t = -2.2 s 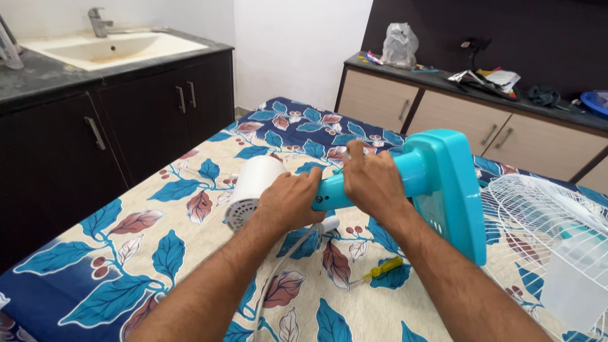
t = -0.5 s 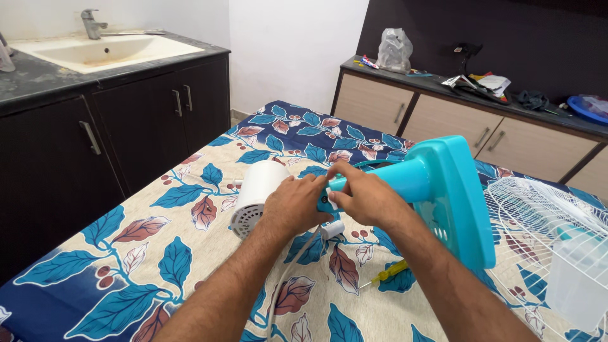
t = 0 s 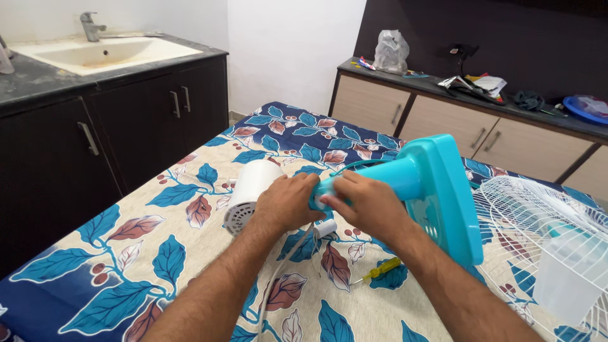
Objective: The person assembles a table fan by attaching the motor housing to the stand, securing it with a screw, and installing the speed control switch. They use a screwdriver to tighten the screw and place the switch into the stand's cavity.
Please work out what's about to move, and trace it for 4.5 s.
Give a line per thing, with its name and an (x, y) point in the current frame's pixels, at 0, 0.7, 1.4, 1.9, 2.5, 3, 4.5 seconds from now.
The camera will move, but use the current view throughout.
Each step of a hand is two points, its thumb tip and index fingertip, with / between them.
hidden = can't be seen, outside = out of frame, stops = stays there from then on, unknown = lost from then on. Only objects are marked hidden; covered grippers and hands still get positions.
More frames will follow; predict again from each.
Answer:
right hand: (324, 202)/(338, 197) (333, 209)/(339, 204) (336, 201)/(355, 217) (331, 205)/(335, 192) (325, 205)/(334, 191) (336, 204)/(350, 214) (334, 210)/(351, 226)

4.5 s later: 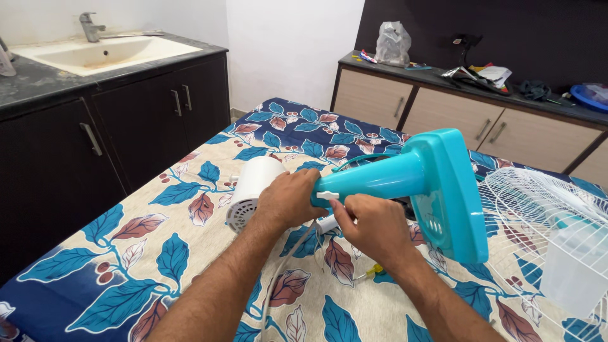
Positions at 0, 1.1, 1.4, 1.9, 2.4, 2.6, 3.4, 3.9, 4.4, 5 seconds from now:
right hand: (332, 204)/(350, 220) (330, 210)/(328, 182) (333, 209)/(332, 189) (329, 209)/(325, 182) (332, 203)/(350, 216) (331, 206)/(340, 204) (327, 210)/(321, 185) (321, 199)/(330, 186) (323, 207)/(336, 192) (329, 215)/(324, 199)

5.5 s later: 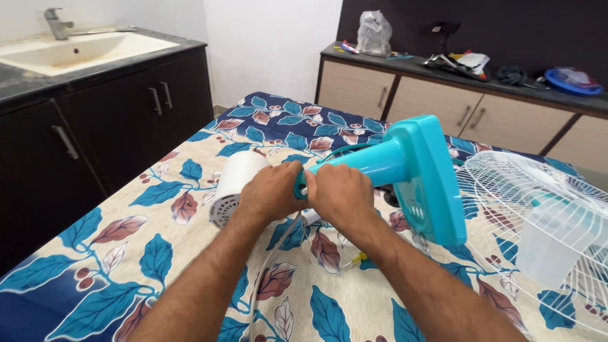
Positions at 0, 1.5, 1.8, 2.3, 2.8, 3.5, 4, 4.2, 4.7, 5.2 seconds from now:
teal fan stand with base: (403, 168) (402, 166) (404, 166) (405, 165) (405, 166) (404, 166) (396, 164) (394, 165) (394, 159) (371, 179)
white fan motor housing: (237, 183) (236, 183) (237, 183) (238, 181) (239, 183) (239, 182) (237, 181) (249, 188) (251, 181) (248, 153)
white wing screw knob: (307, 190) (308, 186) (308, 186) (308, 187) (308, 187) (309, 185) (307, 178) (304, 178) (303, 169) (292, 151)
left hand: (311, 205)/(296, 180) (304, 206)/(296, 179) (310, 207)/(296, 180) (302, 201)/(296, 176) (305, 204)/(297, 178) (310, 210)/(298, 176) (307, 212)/(293, 166) (272, 226)/(268, 170) (251, 208)/(252, 165) (233, 168)/(231, 138)
right hand: (307, 178)/(326, 189) (302, 218)/(303, 200) (305, 191)/(303, 175) (298, 209)/(302, 198) (299, 214)/(307, 202) (333, 195)/(329, 177) (417, 185)/(443, 161) (416, 185)/(438, 170) (413, 176)/(437, 167) (390, 177)/(412, 162)

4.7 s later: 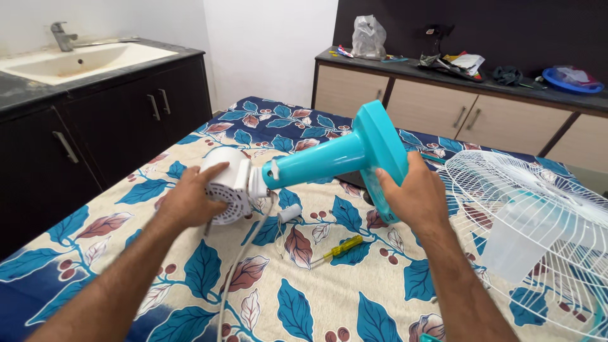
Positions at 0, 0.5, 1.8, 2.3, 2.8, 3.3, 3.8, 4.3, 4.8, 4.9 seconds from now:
teal fan stand with base: (361, 159) (341, 179) (321, 191) (316, 196) stops
white fan motor housing: (226, 182) (226, 156) (254, 137) (248, 143) stops
white wing screw knob: (274, 170) (264, 152) (284, 137) (279, 141) stops
black speed control switch: hidden hidden (377, 176) (368, 171) (306, 213) (298, 221) (294, 212) stops
left hand: (225, 209)/(227, 167) (211, 170)/(210, 142) (287, 218)/(286, 176) (287, 224)/(281, 204) (278, 223)/(277, 210) (283, 219)/(280, 206) (293, 221)/(279, 206) stops
right hand: (378, 174)/(404, 165) (352, 175)/(376, 161) (378, 187)/(385, 175) (393, 186)/(384, 178) (310, 231)/(307, 228) (300, 237)/(303, 232) (294, 231)/(296, 231) (298, 222)/(297, 220) (299, 230)/(297, 229) (299, 230)/(297, 230)

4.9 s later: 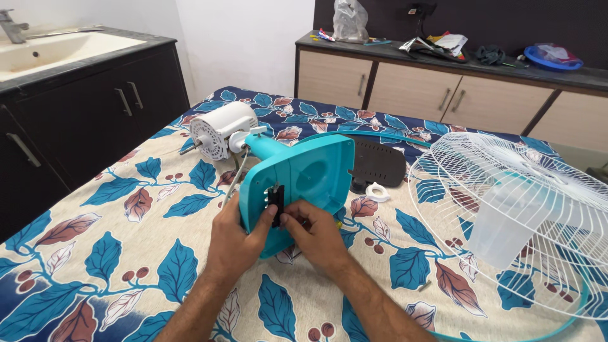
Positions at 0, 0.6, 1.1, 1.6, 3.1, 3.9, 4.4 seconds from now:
right hand: (283, 218)/(281, 218) (285, 216)/(284, 219) (283, 216)/(281, 219) (282, 217)/(282, 224) (283, 220)/(282, 219) (360, 192)/(354, 191) (396, 235)/(395, 230)

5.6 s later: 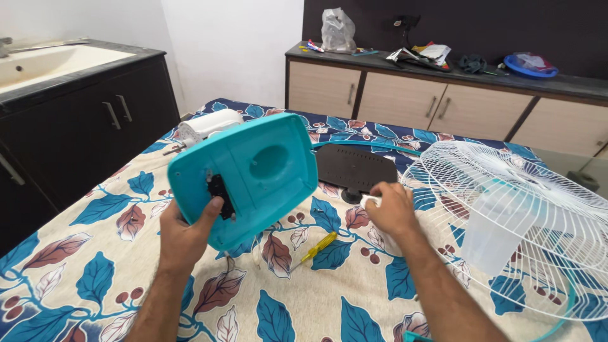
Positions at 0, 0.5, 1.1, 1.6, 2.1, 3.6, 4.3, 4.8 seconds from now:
teal fan stand with base: (244, 179) (247, 178) (248, 179) (269, 189) stops
black speed control switch: (220, 195) (222, 194) (225, 195) (246, 206) stops
yellow-handled screwdriver: (317, 248) (317, 248) (317, 248) (317, 248) (317, 248) hidden (346, 248) (273, 179)
left hand: (218, 201)/(214, 194) (221, 201)/(214, 196) (224, 200)/(219, 191) (245, 212)/(238, 195) (245, 214)/(237, 193) (243, 216)/(235, 193) (244, 215)/(234, 190) (246, 213)/(236, 198)
right hand: (370, 201)/(374, 191) (318, 212)/(317, 207) (336, 175)/(338, 177) (256, 193)/(255, 188) (252, 198)/(253, 193) (256, 196)/(273, 195) (346, 231)/(359, 215) (290, 187)/(297, 169)

